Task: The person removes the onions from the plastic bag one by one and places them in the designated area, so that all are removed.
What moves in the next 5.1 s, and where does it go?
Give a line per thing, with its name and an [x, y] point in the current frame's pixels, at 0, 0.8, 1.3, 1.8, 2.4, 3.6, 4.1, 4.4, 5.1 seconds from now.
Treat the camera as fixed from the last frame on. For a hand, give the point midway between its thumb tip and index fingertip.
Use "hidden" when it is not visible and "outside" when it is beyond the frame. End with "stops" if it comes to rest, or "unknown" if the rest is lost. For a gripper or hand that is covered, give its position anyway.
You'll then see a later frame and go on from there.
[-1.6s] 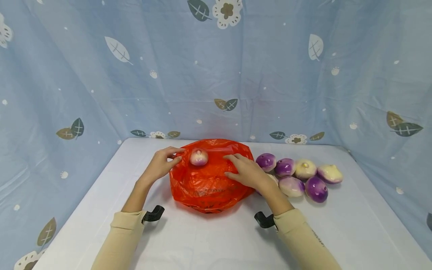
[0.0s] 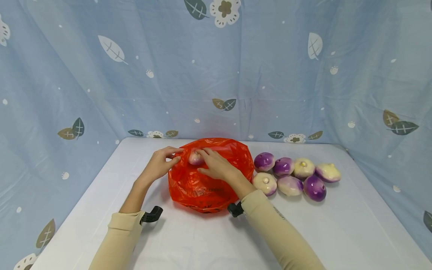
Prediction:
white and purple onion: [196, 157] [196, 160] [197, 164] [200, 166] [205, 169] [230, 161] [253, 161] [271, 162] [320, 169]
right hand: [194, 161] [195, 163] [194, 166] [196, 169] [200, 172] [227, 165] [250, 165] [272, 165] [321, 173]

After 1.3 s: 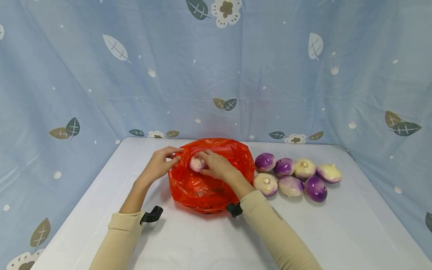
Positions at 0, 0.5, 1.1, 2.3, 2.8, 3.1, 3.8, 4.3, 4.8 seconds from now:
white and purple onion: [198, 164] [201, 166] [205, 169] [231, 161] [254, 161] [272, 162] [321, 170] [339, 184] [342, 193]
right hand: [195, 166] [197, 169] [201, 172] [228, 165] [251, 165] [273, 166] [322, 173] [341, 188] [343, 197]

